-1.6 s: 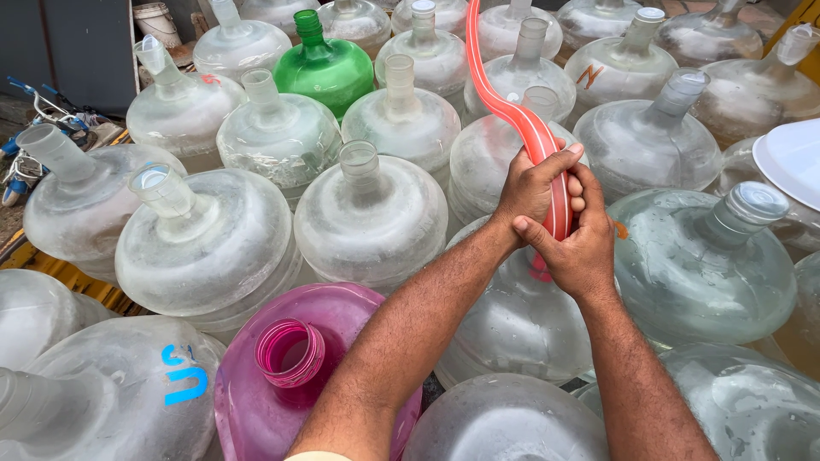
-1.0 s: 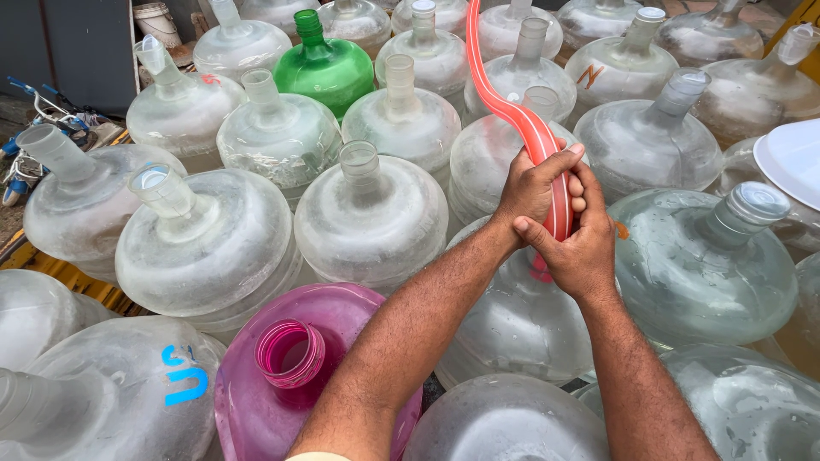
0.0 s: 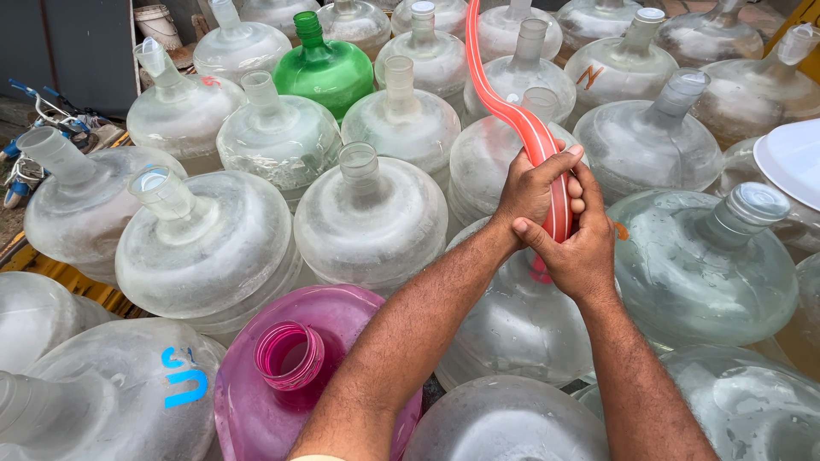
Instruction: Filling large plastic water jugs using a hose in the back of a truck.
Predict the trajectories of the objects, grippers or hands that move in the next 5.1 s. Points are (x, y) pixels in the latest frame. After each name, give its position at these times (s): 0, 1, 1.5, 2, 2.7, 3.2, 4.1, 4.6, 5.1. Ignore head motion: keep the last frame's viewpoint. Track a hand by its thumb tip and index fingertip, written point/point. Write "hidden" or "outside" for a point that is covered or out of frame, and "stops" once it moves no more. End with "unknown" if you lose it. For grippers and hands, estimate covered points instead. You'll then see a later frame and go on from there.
right hand: (512, 226)/(577, 161) (514, 224)/(578, 158) (515, 225)/(573, 158) (517, 224)/(600, 154) (514, 225)/(571, 163) stops

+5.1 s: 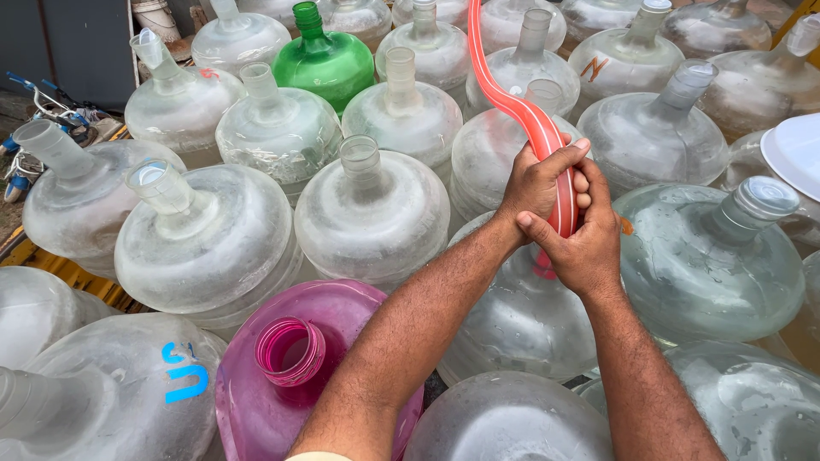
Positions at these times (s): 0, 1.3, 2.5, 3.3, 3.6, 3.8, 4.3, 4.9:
red hose with white stripes: (528, 113) (528, 112) (529, 113) (531, 114) (531, 113) (531, 114) (532, 111) (541, 68)
left hand: (583, 142)/(575, 150) (585, 141)/(574, 151) (587, 142)/(576, 146) (586, 143)/(577, 144) (588, 142)/(577, 145) (587, 143)/(577, 144) (590, 139)/(581, 148) (598, 83)/(586, 108)
right hand: (516, 219)/(575, 157) (517, 220)/(577, 157) (520, 219)/(579, 158) (520, 219)/(578, 157) (520, 220)/(579, 158) (521, 220)/(579, 159) (529, 218)/(580, 159) (553, 162)/(568, 112)

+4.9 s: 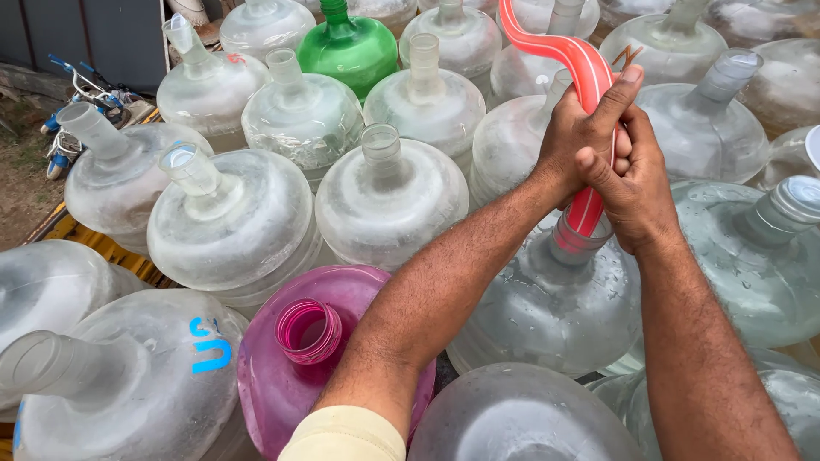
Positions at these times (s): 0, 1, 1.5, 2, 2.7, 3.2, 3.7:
red hose with white stripes: (577, 58) (665, 252) (659, 226) (568, 252) (535, 248) (537, 275) (548, 434)
left hand: (637, 73)/(622, 100) outside/(776, 196) (785, 364)/(719, 252) (640, 426)/(609, 329) (153, 81)/(158, 73) (448, 180)/(444, 157) (683, 436)/(689, 385)
right hand: (584, 155)/(602, 104) (674, 201)/(670, 194) outside/(678, 343) outside/(582, 371) outside/(590, 417) outside/(589, 405) outside

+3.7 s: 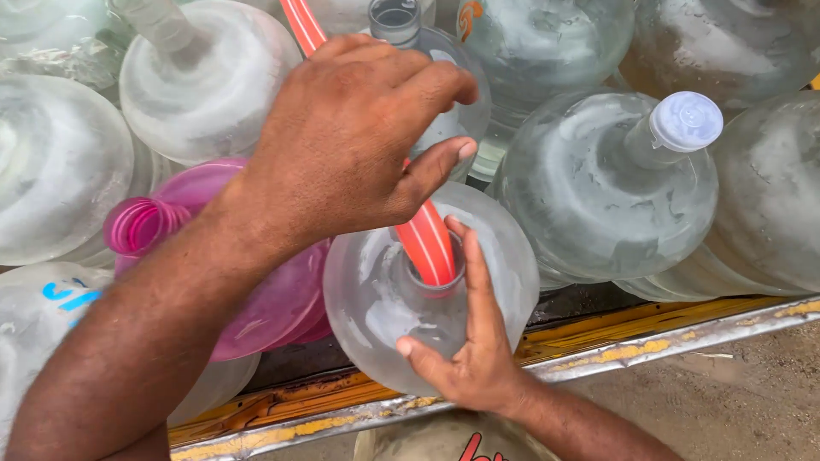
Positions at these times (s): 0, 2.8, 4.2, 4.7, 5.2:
left hand: (466, 155)/(454, 106) (293, 16)/outside outside (407, 22)/(394, 23) (396, 19)/(387, 25)
right hand: (405, 340)/(470, 231) (543, 156)/(553, 133) (592, 165)/(600, 143) (598, 166)/(605, 144) (612, 163)/(624, 136)

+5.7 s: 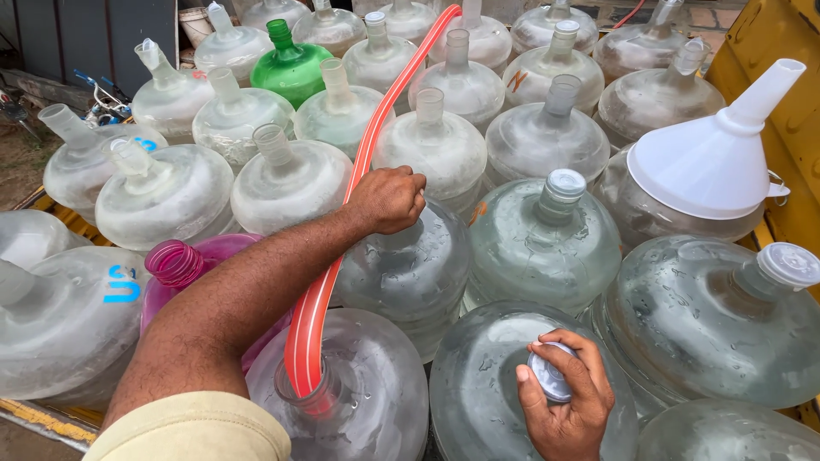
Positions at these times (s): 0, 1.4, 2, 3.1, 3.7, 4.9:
red hose with white stripes: (359, 173) (309, 211) (314, 188) (322, 193) (320, 203) (320, 202)
left hand: (417, 195)/(411, 195) (276, 286)/(352, 301) (275, 312)/(354, 270) (257, 340)/(347, 265) (309, 330)/(342, 273) (312, 316)/(346, 274)
right hand: (520, 366)/(534, 348) (310, 373)/(358, 301) (333, 342)/(346, 309) (327, 348)/(328, 319) (296, 391)/(335, 317) (292, 391)/(335, 317)

